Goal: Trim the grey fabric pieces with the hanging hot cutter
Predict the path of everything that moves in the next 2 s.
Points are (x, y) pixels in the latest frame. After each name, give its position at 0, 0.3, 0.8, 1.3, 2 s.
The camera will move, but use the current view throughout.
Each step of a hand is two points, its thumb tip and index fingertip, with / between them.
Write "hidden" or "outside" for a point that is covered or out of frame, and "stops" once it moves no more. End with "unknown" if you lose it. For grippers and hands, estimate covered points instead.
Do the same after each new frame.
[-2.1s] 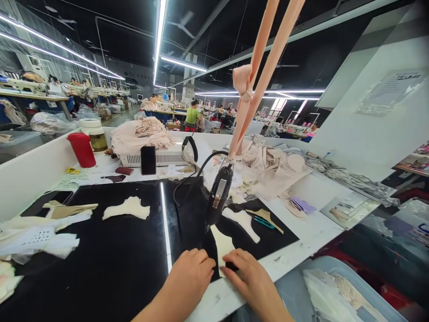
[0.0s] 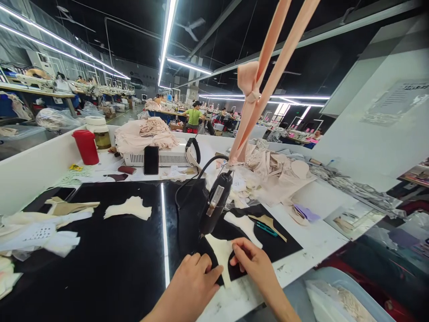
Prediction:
translucent grey fabric piece: hidden hidden (213, 275) (174, 295) (150, 303)
left hand: (215, 284)/(222, 269) (214, 284)/(220, 272) (205, 253)/(214, 266) (171, 281)/(173, 280) (145, 286)/(135, 291)
right hand: (232, 244)/(230, 250) (250, 208)/(247, 212) (233, 256)/(222, 268) (190, 292)/(187, 283) (168, 303)/(172, 308)

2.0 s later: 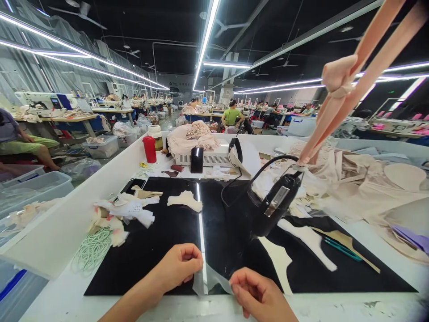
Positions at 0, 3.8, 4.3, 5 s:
translucent grey fabric piece: (211, 281) (211, 256) stops
translucent grey fabric piece: hidden hidden (251, 268) (210, 280)
left hand: (207, 265)/(198, 267) (193, 263)/(197, 251) (206, 266)/(210, 262) (202, 263)/(193, 279)

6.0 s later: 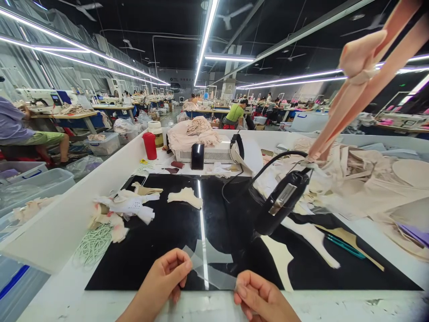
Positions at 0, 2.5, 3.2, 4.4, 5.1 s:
translucent grey fabric piece: (210, 275) (214, 282) (206, 253) (206, 253) (207, 249)
left hand: (195, 259)/(187, 272) (216, 277)/(211, 276) (197, 250)/(196, 257) (199, 251)/(203, 255) (207, 257)/(211, 251)
right hand: (235, 282)/(238, 295) (216, 276)/(220, 288) (215, 251)/(208, 249) stops

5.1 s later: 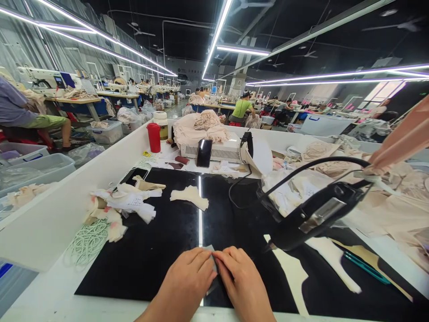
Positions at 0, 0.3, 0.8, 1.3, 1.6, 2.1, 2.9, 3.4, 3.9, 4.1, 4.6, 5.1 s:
black hot cutter: (318, 215) (318, 215) (315, 215) (265, 217) (258, 214) (258, 215) (252, 216) (265, 216) (308, 243) (309, 244) (317, 252) (311, 249)
translucent grey fabric piece: (212, 257) (219, 264) (224, 272) (224, 271) (224, 271) (224, 270) (221, 270) (224, 270) stops
translucent grey fabric piece: (212, 257) (219, 264) (224, 271) (224, 271) (224, 271) (224, 270) (222, 270) (224, 270) stops
left hand: (212, 268)/(216, 260) (215, 273)/(214, 265) (221, 282)/(219, 273) (221, 278)/(218, 274) (219, 279)/(218, 274) (219, 280)/(217, 274) (220, 281)/(217, 272) (223, 284)/(219, 273) (224, 288)/(222, 273) (224, 287)/(222, 273) (222, 286)/(221, 273) (222, 284)/(224, 273)
right hand: (220, 258)/(212, 257) (253, 266)/(245, 253) (303, 217)/(297, 199) (247, 219)/(260, 205) (238, 217)/(252, 204) (238, 215)/(249, 206) (236, 217)/(244, 207) (248, 218)/(257, 207) (284, 242)/(292, 227) (283, 243)/(292, 228) (291, 249)/(298, 234) (272, 246)/(289, 232)

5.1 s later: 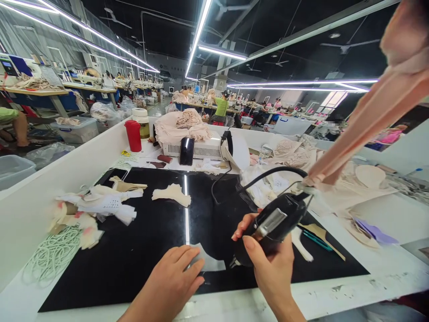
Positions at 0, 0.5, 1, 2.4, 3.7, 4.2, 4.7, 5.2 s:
black hot cutter: (269, 228) (238, 229) (218, 228) (210, 234) (239, 223) (229, 216) (227, 218) (226, 226)
translucent grey fabric piece: (206, 260) (189, 262) (184, 271) (177, 277) (193, 266) (194, 265) (192, 266) (190, 270)
translucent grey fabric piece: (206, 260) (189, 262) (184, 271) (177, 277) (193, 266) (194, 265) (192, 266) (190, 270)
left hand: (203, 274)/(205, 263) (167, 285)/(175, 265) (167, 279)/(171, 280) (162, 291)/(171, 281) (178, 270)/(191, 255) (183, 289)/(196, 252) (186, 298)/(196, 252) (185, 301)/(196, 249)
right hand: (244, 232)/(258, 218) (216, 235)/(227, 218) (196, 234)/(208, 215) (187, 240)/(199, 221) (220, 223)/(230, 209) (209, 219)/(219, 206) (208, 220)/(217, 207) (207, 231)/(216, 215)

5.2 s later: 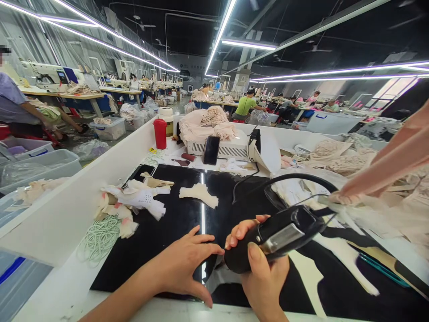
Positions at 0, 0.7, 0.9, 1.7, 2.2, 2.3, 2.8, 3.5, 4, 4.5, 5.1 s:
black hot cutter: (273, 238) (286, 241) (298, 235) (272, 221) (272, 223) (276, 227) (285, 241) (292, 244) (305, 234) (289, 241) (289, 243)
translucent grey fabric piece: (221, 276) (220, 269) (224, 266) (212, 253) (213, 255) (212, 255) (214, 257) (218, 255) (226, 262) stops
translucent grey fabric piece: (221, 276) (220, 269) (224, 266) (212, 253) (213, 255) (212, 255) (214, 257) (218, 255) (226, 262) stops
left hand: (217, 308)/(227, 254) (211, 299)/(219, 271) (205, 276)/(207, 274) (214, 288)/(220, 248) (215, 287)/(224, 250) (213, 289)/(224, 250) (215, 293)/(225, 249) (213, 274)/(221, 249) (217, 268)/(224, 277) (215, 273)/(225, 280) (214, 275)/(225, 272)
right hand: (249, 239)/(258, 222) (259, 245)/(267, 224) (273, 233)/(282, 219) (248, 220)/(260, 208) (250, 221)/(262, 210) (253, 226)/(263, 213) (260, 240)/(267, 223) (263, 244)/(272, 227) (278, 229)/(291, 219) (264, 241)/(274, 224) (262, 243)/(273, 226)

